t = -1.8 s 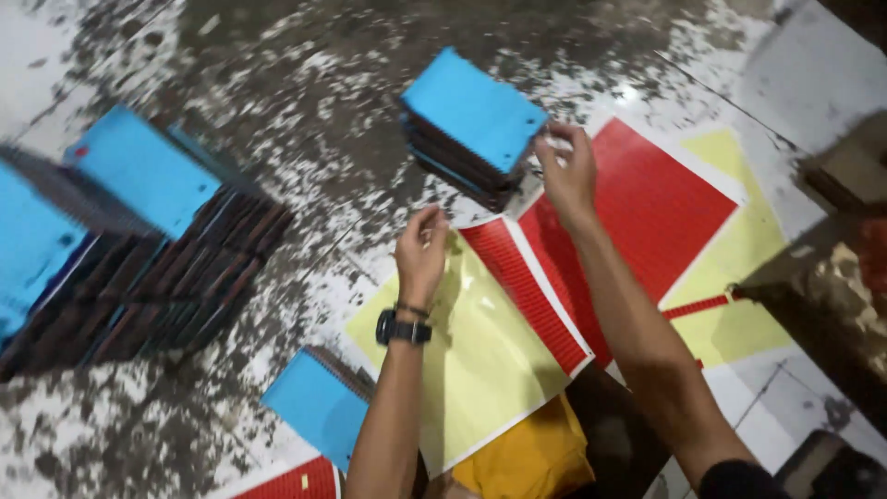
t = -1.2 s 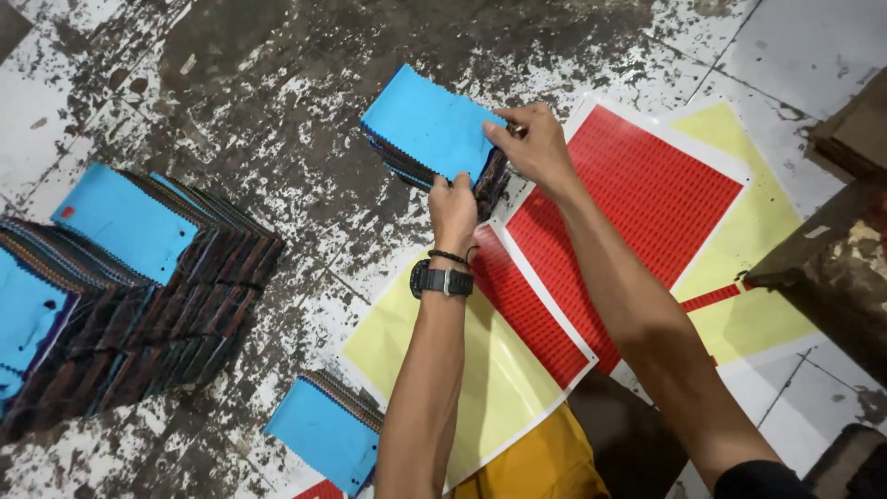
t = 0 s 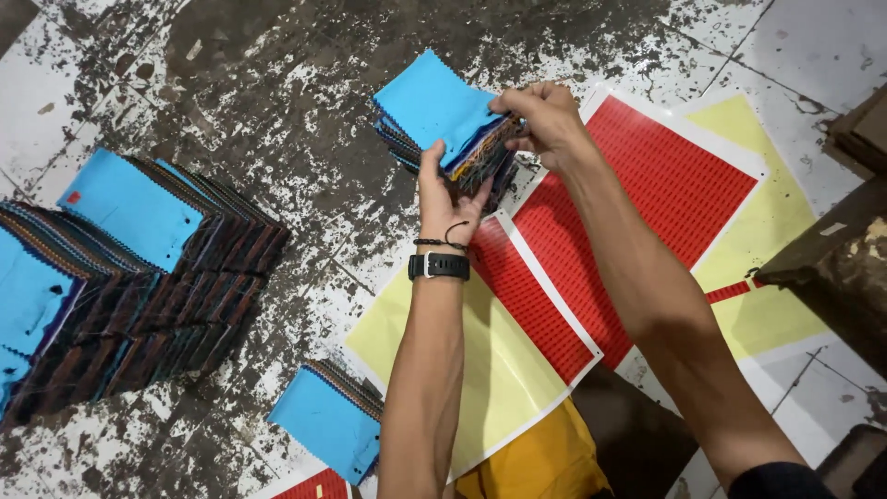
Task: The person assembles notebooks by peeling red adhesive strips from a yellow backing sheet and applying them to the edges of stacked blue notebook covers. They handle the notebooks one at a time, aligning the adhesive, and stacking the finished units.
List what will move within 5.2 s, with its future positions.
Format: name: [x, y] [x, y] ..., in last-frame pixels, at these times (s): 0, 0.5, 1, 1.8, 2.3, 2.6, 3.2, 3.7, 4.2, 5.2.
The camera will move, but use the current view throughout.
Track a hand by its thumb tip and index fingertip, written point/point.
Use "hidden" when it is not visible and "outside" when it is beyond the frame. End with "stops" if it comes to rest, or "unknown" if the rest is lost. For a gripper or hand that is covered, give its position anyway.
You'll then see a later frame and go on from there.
blue fabric swatch booklet: [438, 109] [462, 129] [438, 244] [314, 437] [318, 433] [315, 439] [316, 444] [321, 438] [303, 423] [303, 423]
blue fabric swatch booklet: hidden [436, 135] [436, 135] [436, 135] [436, 135] [436, 135] [436, 135] [436, 135] [436, 135] [462, 131]
left hand: [442, 141]/[455, 146] [470, 167]/[460, 177] [447, 315]/[413, 274] [325, 490]/[312, 475] [323, 492]/[311, 476] [328, 493]/[310, 475] [279, 465]/[282, 447] [288, 448]/[255, 455] [393, 253]/[391, 242] [406, 122]/[398, 131]
right hand: [495, 111]/[521, 108] [454, 76]/[466, 117] [410, 176]/[415, 174] [267, 406]/[297, 386] [277, 398]/[303, 374] [277, 410]/[294, 380] [290, 406]/[292, 377] [298, 387]/[308, 352] [471, 149]/[475, 138] [522, 165]/[544, 172]

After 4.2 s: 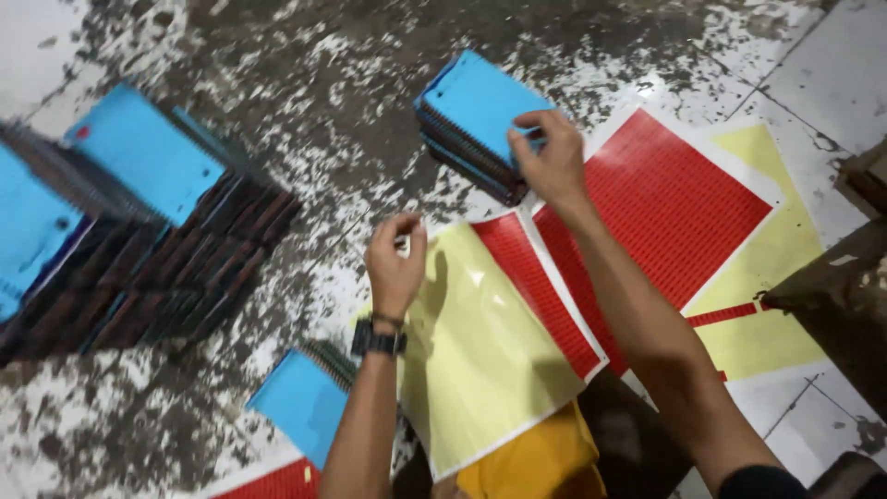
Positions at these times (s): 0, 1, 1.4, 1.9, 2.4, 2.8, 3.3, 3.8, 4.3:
blue fabric swatch booklet: [485, 108] [497, 117] [494, 121] [497, 156] [509, 217] [360, 378] [293, 437] [282, 442] [293, 438]
left hand: [419, 228]/[419, 216] [444, 99]/[430, 110] [448, 125]/[439, 127] [459, 199]/[438, 163] [474, 267]/[468, 221] [374, 447]/[338, 407] outside/[288, 472] outside/[268, 483] [249, 439]/[242, 403]
right hand: [511, 133]/[516, 121] [558, 156]/[574, 168] [469, 174]/[470, 172] [540, 113]/[545, 152] [531, 169]/[523, 163] [334, 316]/[340, 309] [251, 390]/[278, 372] [250, 389]/[277, 356] [281, 393]/[278, 353]

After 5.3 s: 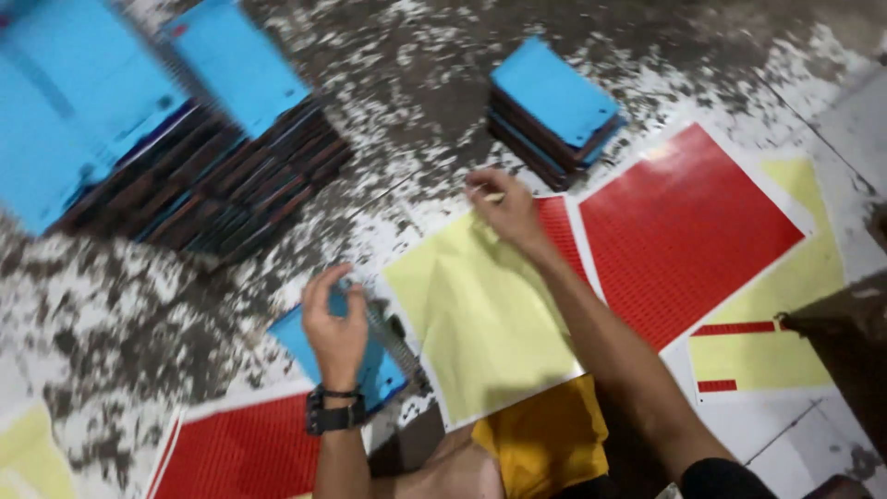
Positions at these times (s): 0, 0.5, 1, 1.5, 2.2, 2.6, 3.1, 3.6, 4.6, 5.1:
blue fabric swatch booklet: [554, 93] [553, 93] [564, 91] [563, 118] [461, 277] [349, 376] [324, 364] [313, 364] [327, 367] [329, 369]
left hand: [357, 288]/[350, 267] [570, 147]/[545, 142] [560, 123]/[558, 133] [563, 143]/[519, 151] [476, 329]/[435, 300] [370, 420]/[342, 396] [340, 413]/[315, 391] [322, 412]/[301, 389] [270, 398]/[277, 377] [279, 336]/[266, 311]
right hand: [470, 194]/[470, 175] [611, 102]/[607, 129] [597, 110]/[618, 103] [603, 64]/[591, 114] [440, 212]/[443, 223] [301, 324]/[322, 322] [283, 311]/[305, 306] [274, 310]/[302, 303] [333, 280]/[331, 259] [293, 317]/[290, 279]

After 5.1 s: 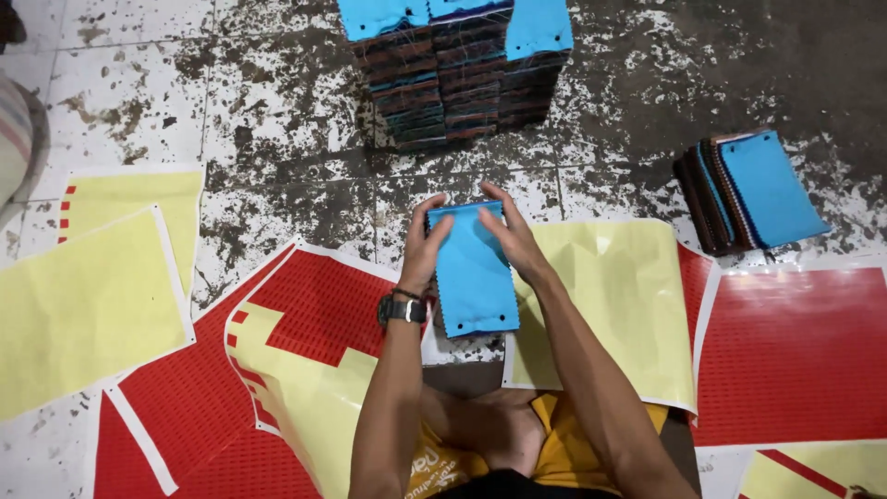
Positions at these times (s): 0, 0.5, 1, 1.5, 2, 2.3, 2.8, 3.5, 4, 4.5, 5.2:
left hand: [455, 219]/[446, 194] [421, 207]/[441, 204] [412, 199]/[450, 196] [420, 199]/[448, 196] [402, 218]/[407, 194] [440, 218]/[422, 196] [455, 232]/[474, 240] [664, 403]/[664, 352] [646, 390]/[643, 369] [657, 425]/[659, 417] [664, 423]/[673, 400]
right hand: [478, 210]/[481, 181] [479, 194]/[471, 202] [459, 198]/[465, 199] [459, 194]/[467, 199] [516, 194]/[509, 169] [504, 212]/[502, 182] [593, 268]/[598, 268] [680, 408]/[689, 404] [645, 428]/[669, 424] [656, 424]/[669, 429] [651, 422]/[666, 428]

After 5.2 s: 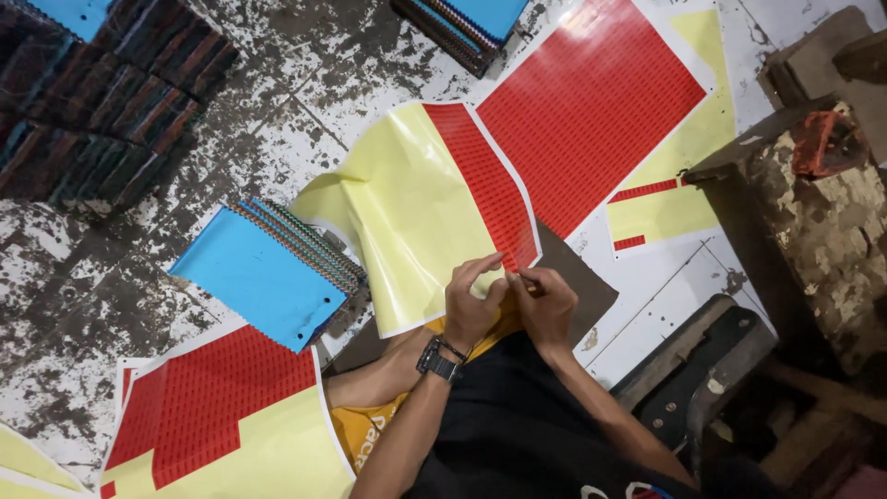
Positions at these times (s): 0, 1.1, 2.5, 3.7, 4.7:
small red sticker: [500, 255] [492, 242] [470, 231] [466, 216] [464, 217]
left hand: [507, 277]/[503, 254] [505, 271]/[490, 242] [493, 279]/[473, 238] [500, 262]/[470, 225] [491, 265]/[471, 227]
right hand: [508, 275]/[520, 270] [510, 270]/[522, 259] [506, 265]/[521, 258] [515, 255]/[522, 239] [541, 212]/[545, 214]

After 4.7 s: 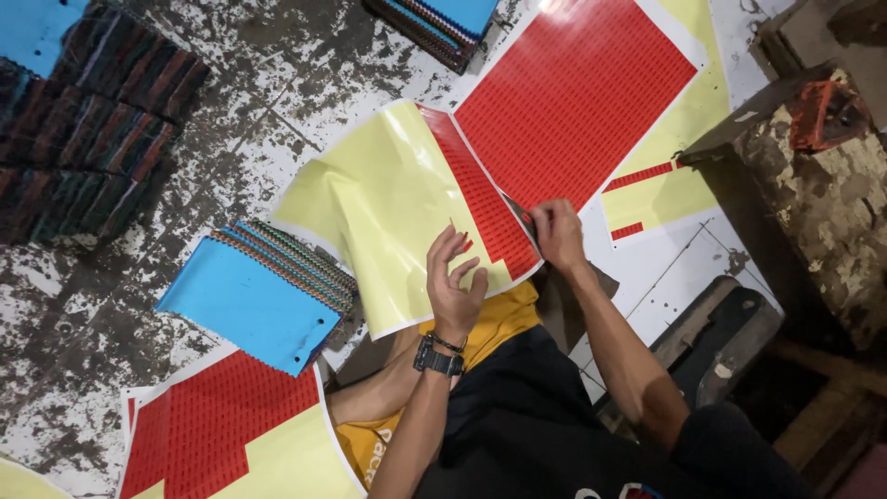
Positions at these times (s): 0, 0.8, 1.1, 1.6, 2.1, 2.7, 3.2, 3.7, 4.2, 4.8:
small red sticker: [452, 223] [452, 219] [443, 216] [429, 211] [429, 210] [426, 212] [420, 216] [410, 219] stops
small red sticker: [464, 236] [467, 232] [459, 231] [441, 227] [450, 225] [449, 226] [445, 235] [437, 238] stops
small red sticker: [467, 245] [465, 242] [464, 239] [461, 241] [453, 239] [447, 240] hidden hidden hidden hidden
small red sticker: hidden hidden hidden [478, 251] [461, 254] [459, 252] [458, 245] [451, 247] stops
left hand: [484, 269]/[460, 233] [483, 266]/[463, 231] [484, 264]/[456, 230] [480, 255]/[441, 224] [477, 245]/[445, 222] [471, 250]/[445, 225] [429, 242]/[421, 216] [410, 248]/[408, 221] [401, 250]/[407, 223] [397, 252]/[404, 225]
right hand: [532, 209]/[537, 210] [522, 218]/[519, 212] [536, 208]/[537, 205] [507, 245]/[508, 234] [492, 244]/[507, 233] [500, 243]/[506, 238] [480, 261]/[483, 264] [493, 241]/[502, 233] [521, 232]/[522, 237] [495, 241]/[511, 231]

